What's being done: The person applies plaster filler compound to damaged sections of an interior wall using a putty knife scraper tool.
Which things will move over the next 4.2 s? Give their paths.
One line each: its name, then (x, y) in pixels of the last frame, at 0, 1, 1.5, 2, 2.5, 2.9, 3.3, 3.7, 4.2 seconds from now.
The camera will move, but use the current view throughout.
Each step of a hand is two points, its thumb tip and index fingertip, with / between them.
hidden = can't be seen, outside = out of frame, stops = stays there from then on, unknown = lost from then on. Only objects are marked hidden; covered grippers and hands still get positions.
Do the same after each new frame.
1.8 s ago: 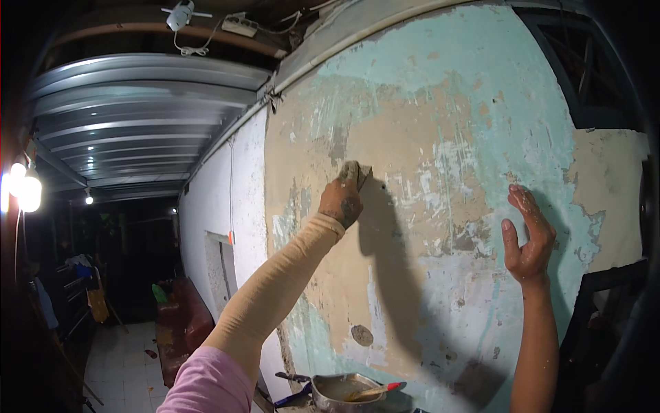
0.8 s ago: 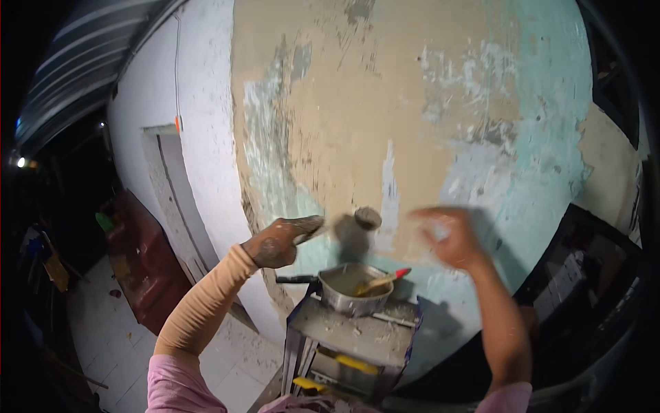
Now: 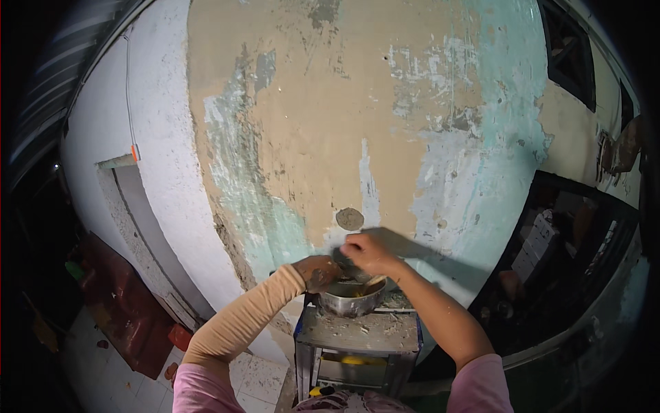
grey-brown wet rag: (344, 262) hidden hidden (338, 288) (332, 286) (341, 261) hidden hidden hidden
putty knife with black and blue handle: hidden hidden hidden hidden hidden hidden (403, 242) (404, 252) (329, 254)
left hand: (324, 284)/(331, 280) (328, 305)/(328, 301) (333, 304)/(331, 299) (322, 293)/(326, 289) (318, 290)/(331, 278) (329, 280)/(321, 266) (348, 290)/(350, 290) (353, 290)/(356, 283) (329, 258)/(332, 259)
right hand: (343, 251)/(346, 253) (349, 287)/(351, 287) (346, 289)/(343, 285) (349, 288)/(348, 283) (339, 288)/(341, 280) (366, 267)/(368, 265) (427, 265)/(434, 266) (420, 275)/(429, 277) (353, 269)/(361, 267)

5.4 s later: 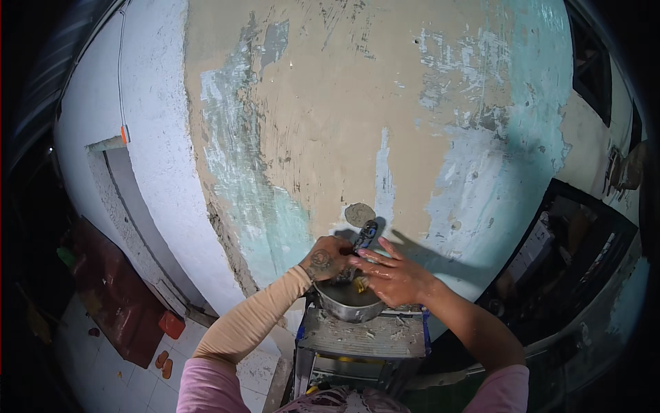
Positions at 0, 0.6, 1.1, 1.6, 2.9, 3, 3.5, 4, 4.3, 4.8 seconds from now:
putty knife with black and blue handle: (357, 251) (333, 253) (322, 265) (320, 290) (407, 232) (407, 230) (406, 246) (402, 244) (402, 242) (383, 231)
left hand: (355, 263)/(353, 255) (334, 257)/(336, 252) (324, 265)/(320, 252) (313, 300)/(317, 284) (251, 312)/(240, 302) (260, 325)/(253, 318) (262, 326)/(260, 323) (300, 334)/(299, 327) (293, 333)/(298, 329) (301, 337)/(300, 329)
right hand: (373, 285)/(367, 279) (354, 278)/(364, 275) (342, 284)/(349, 279) (337, 292)/(332, 288) (425, 246)/(450, 240) (421, 249)/(447, 245) (409, 267)/(409, 246) (407, 265)/(407, 246) (404, 263)/(404, 243) (397, 255)/(393, 233)

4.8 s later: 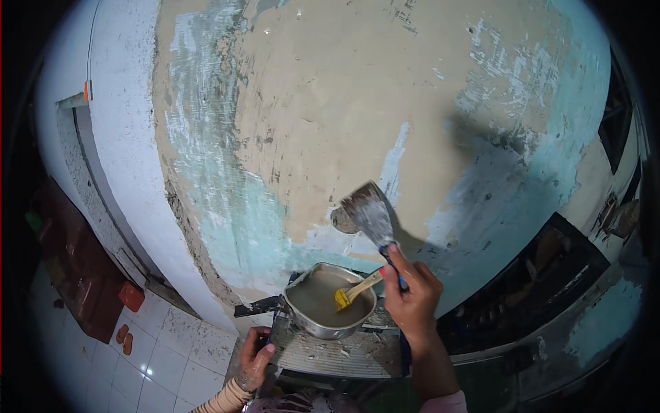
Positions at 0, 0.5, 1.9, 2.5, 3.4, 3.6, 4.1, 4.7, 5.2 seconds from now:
putty knife with black and blue handle: (385, 244) (386, 242) (422, 258) (392, 238) (404, 238) (409, 242) (414, 246) (402, 236) (362, 219)
left hand: (274, 346)/(271, 334) (280, 346)/(275, 334) (286, 348)/(277, 328) (281, 341)/(277, 313) (274, 335)/(286, 340) (283, 339)/(282, 319) (281, 339)/(280, 312) (281, 339)/(276, 314) (269, 341)/(259, 320)
right hand: (395, 272)/(397, 249) (398, 272)/(399, 248) (422, 282)/(428, 261) (401, 268)/(402, 243) (410, 269)/(416, 246) (412, 268)/(418, 244) (410, 265)/(415, 241) (401, 263)/(402, 237) (381, 258)/(377, 229)

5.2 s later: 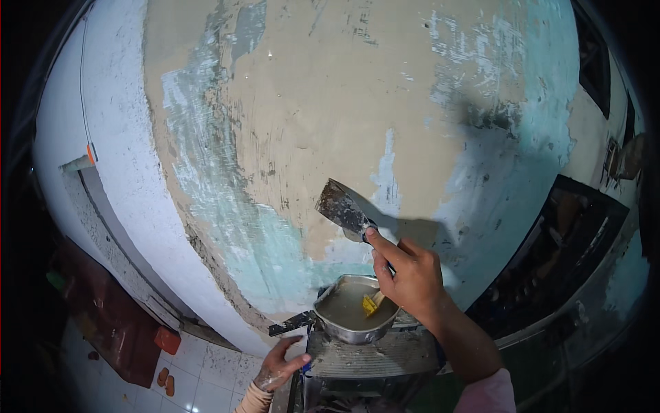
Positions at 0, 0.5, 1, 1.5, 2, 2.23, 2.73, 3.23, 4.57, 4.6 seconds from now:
putty knife with black and blue handle: (366, 229) (392, 240) (431, 249) (417, 239) (430, 240) (424, 239) (412, 232) (401, 220) (436, 224) (439, 226)
left hand: (304, 358)/(292, 341) (286, 377)/(278, 361) (290, 365)/(290, 349) (320, 363)/(312, 348) stops
right hand: (391, 260)/(381, 235) (404, 263)/(391, 241) (442, 271)/(442, 250) (424, 265)/(426, 243) (432, 263)/(434, 241) (429, 262)/(432, 239) (425, 257)/(423, 234) (420, 251)/(418, 226) (446, 246)/(442, 226) (443, 243)/(440, 222)

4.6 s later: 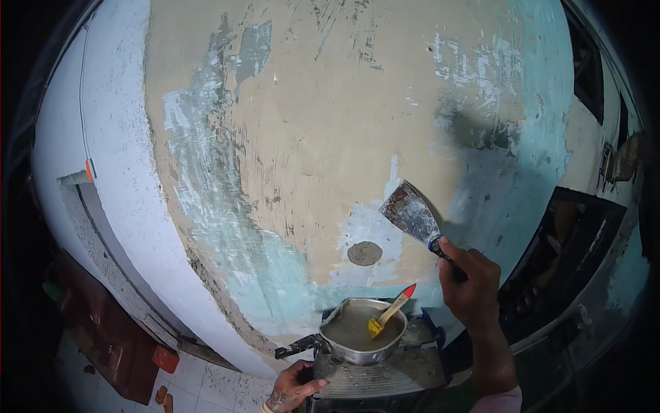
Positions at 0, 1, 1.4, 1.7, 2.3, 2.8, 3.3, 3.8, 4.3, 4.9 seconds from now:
putty knife with black and blue handle: (433, 241) (426, 233) (415, 232) (419, 235) (396, 240) (391, 261) (350, 256) (380, 264) (386, 275) (382, 282)
right hand: (438, 257)/(433, 237) (435, 255)/(431, 232) (428, 256)/(424, 230) (430, 260)/(427, 237) (406, 261)/(399, 239) (400, 278)/(393, 259) (375, 276)/(362, 257) (386, 286)/(375, 264) (392, 300)/(382, 277) (383, 308)/(374, 284)

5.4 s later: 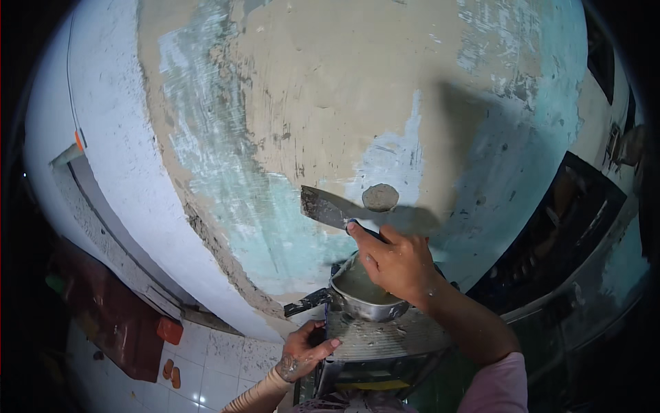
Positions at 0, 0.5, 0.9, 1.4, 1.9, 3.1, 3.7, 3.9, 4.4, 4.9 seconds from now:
putty knife with black and blue handle: (348, 221) (389, 240) (397, 240) (373, 242) (400, 237) (401, 226) (399, 226) (399, 228) (366, 222) (392, 227)
right hand: (377, 255)/(365, 228) (398, 267)/(387, 247) (406, 267)/(399, 243) (390, 273)/(381, 246) (414, 263)/(405, 241) (407, 257)/(399, 227) (406, 249)/(396, 227) (400, 254)/(391, 226) (385, 246)/(377, 224) (396, 250)/(390, 226)

